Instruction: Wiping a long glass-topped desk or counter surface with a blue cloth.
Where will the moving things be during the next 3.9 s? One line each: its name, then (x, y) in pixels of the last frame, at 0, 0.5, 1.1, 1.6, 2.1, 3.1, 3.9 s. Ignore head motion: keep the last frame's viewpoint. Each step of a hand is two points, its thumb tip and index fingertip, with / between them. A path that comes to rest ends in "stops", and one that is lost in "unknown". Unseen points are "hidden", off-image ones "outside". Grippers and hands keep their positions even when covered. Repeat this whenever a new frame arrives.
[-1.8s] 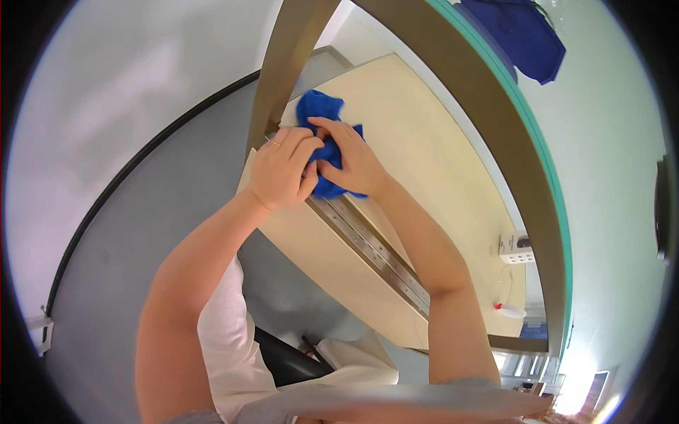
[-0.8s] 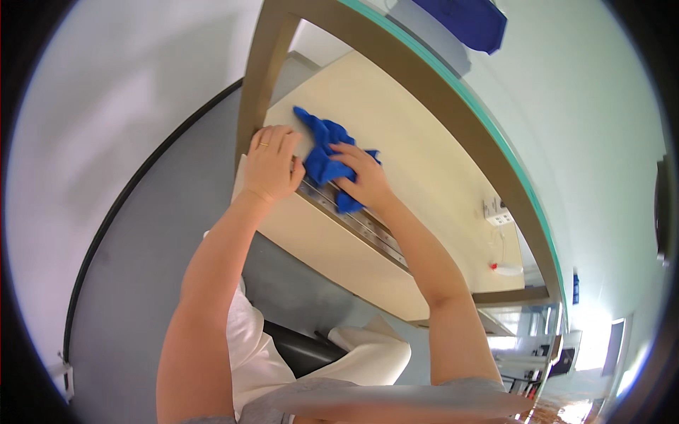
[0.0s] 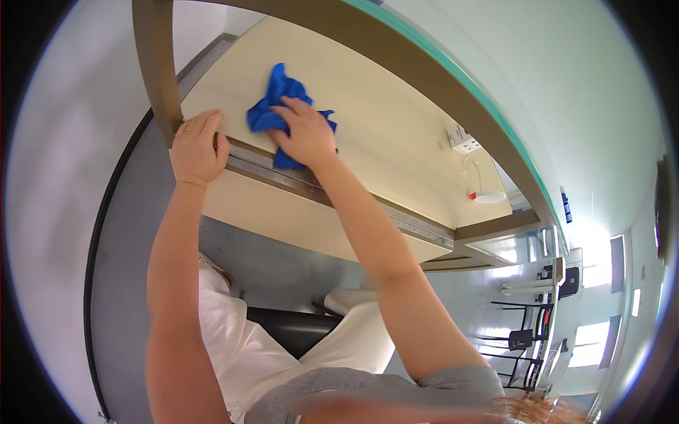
blue cleaning cloth: (286, 117) (442, 168) (337, 154) (415, 122) (338, 115) (259, 106) (334, 76)
right hand: (278, 132)/(282, 108) (434, 163)/(444, 157) (334, 176)/(331, 148) (404, 105)/(417, 105) (328, 131)/(331, 106) (251, 127)/(244, 103) (317, 67)/(329, 60)

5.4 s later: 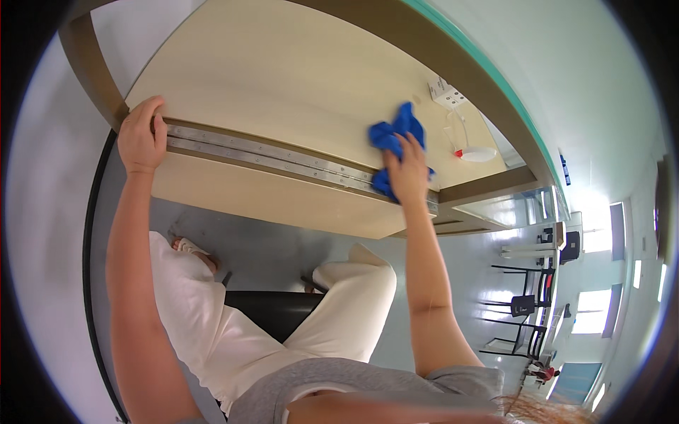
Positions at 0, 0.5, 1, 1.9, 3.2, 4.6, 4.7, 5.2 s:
blue cleaning cloth: (399, 148) (345, 127) (358, 131) (350, 133) (344, 139) (233, 107) (217, 105) (175, 98)
left hand: (154, 114)/(160, 98) (154, 113)/(160, 97) (153, 112)/(157, 100) (158, 111)/(162, 99) (148, 112)/(153, 99) (155, 112)/(155, 87) (154, 114)/(151, 88) (140, 119)/(124, 103)
right hand: (388, 152)/(399, 136) (324, 130)/(344, 111) (349, 140)/(358, 119) (340, 154)/(339, 141) (339, 160)/(334, 150) (222, 118)/(217, 110) (204, 114)/(201, 105) (156, 105)/(161, 92)

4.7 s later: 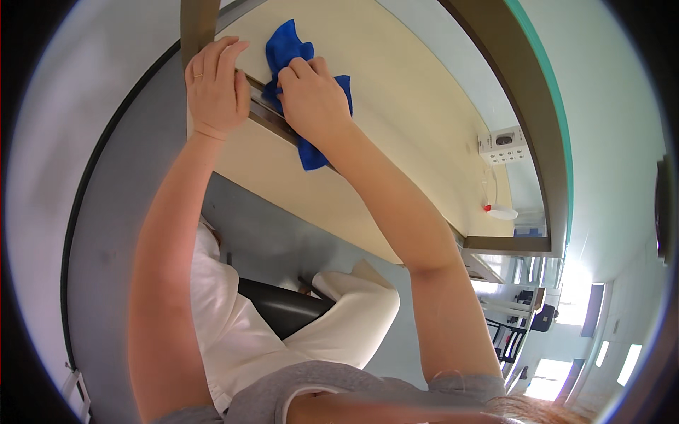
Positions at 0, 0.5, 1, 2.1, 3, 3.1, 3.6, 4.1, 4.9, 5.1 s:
blue cleaning cloth: (302, 90) (255, 63) (286, 82) (303, 93) (271, 76) (265, 72) (314, 97) (258, 66) (406, 157) (342, 115)
left hand: (235, 71)/(246, 41) (219, 69)/(207, 43) (211, 72)/(201, 47) (217, 79)/(209, 52) (216, 80)/(209, 53) stops
right hand: (285, 93)/(286, 83) (232, 62)/(241, 50) (262, 82)/(266, 69) (278, 93)/(285, 82) (249, 75)/(254, 61) (242, 70)/(248, 56) (287, 101)/(294, 89) (237, 67)/(243, 54) (386, 172)/(395, 164) (328, 127)/(335, 115)

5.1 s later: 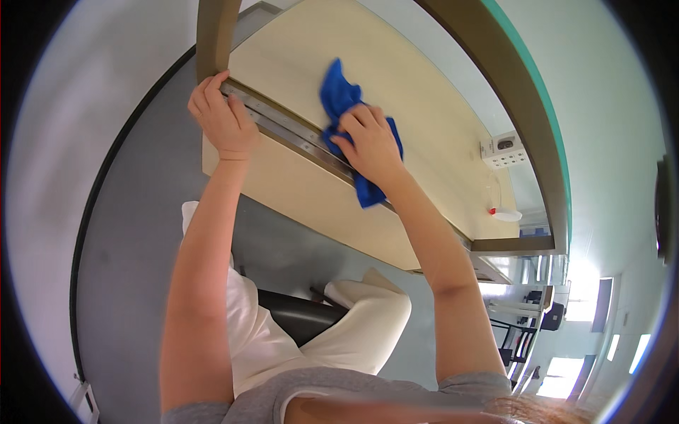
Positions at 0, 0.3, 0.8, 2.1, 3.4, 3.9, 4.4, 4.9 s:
blue cleaning cloth: (353, 129) (286, 89) (264, 75) (419, 178) (400, 161) (466, 224) (449, 196) (445, 180)
left hand: (233, 96)/(230, 72) (232, 92)/(227, 72) (223, 90)/(216, 73) (223, 93)/(219, 71) (222, 94)/(215, 71) (331, 100)/(334, 77) (309, 89)/(303, 80) (308, 86)/(299, 81)
right hand: (340, 141)/(347, 130) (261, 96)/(265, 79) (233, 69)/(239, 60) (400, 186)/(410, 180) (384, 176)/(394, 170) (454, 231)/(459, 225) (479, 189)/(473, 182) (454, 168)/(472, 154)

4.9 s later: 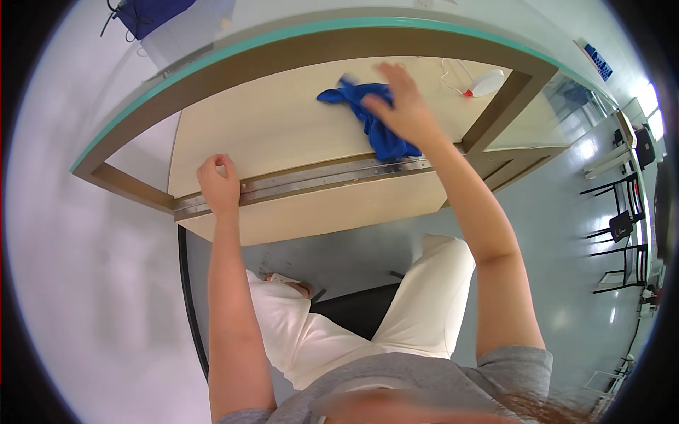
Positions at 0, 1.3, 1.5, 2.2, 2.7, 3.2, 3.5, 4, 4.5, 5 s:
blue cleaning cloth: (378, 117) (390, 89) (270, 117) (413, 87) (365, 122) (429, 100) stops
left hand: (227, 158)/(222, 158) (231, 160)/(228, 156) (224, 161)/(222, 156) (228, 157)/(222, 152) (244, 155)/(225, 145) (244, 155)/(226, 146) (242, 156)/(230, 147) (245, 156)/(236, 144) (125, 63)/(116, 47) (112, 68)/(122, 70)
right hand: (373, 101)/(379, 72) (363, 77)/(377, 59) (253, 124)/(257, 108) (402, 87)/(414, 76) (361, 128)/(360, 106) (427, 104)/(437, 91) (429, 105)/(438, 92) (426, 104)/(435, 91) stops

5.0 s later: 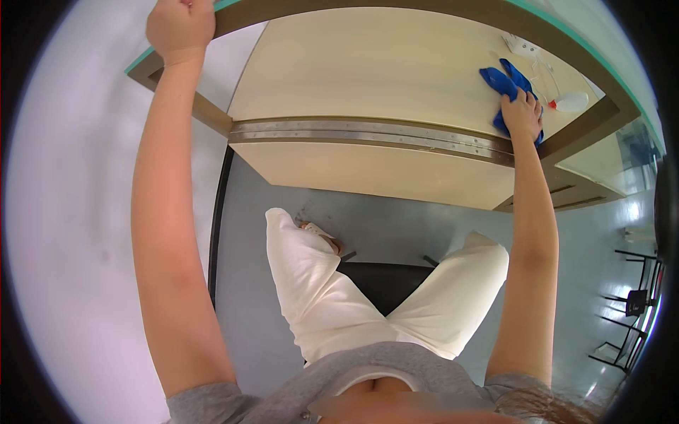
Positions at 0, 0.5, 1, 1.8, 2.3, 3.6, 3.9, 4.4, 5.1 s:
blue cleaning cloth: (510, 95) (305, 104) (481, 87) (334, 91) (403, 46) (463, 74) (379, 62) (483, 79) (293, 116)
right hand: (505, 95)/(519, 86) (291, 112)/(300, 91) (472, 85)/(483, 74) (324, 92)/(325, 77) (389, 48)/(400, 37) (467, 66)/(471, 50) (360, 64)/(375, 49) (478, 76)/(482, 63) (276, 122)/(274, 108)

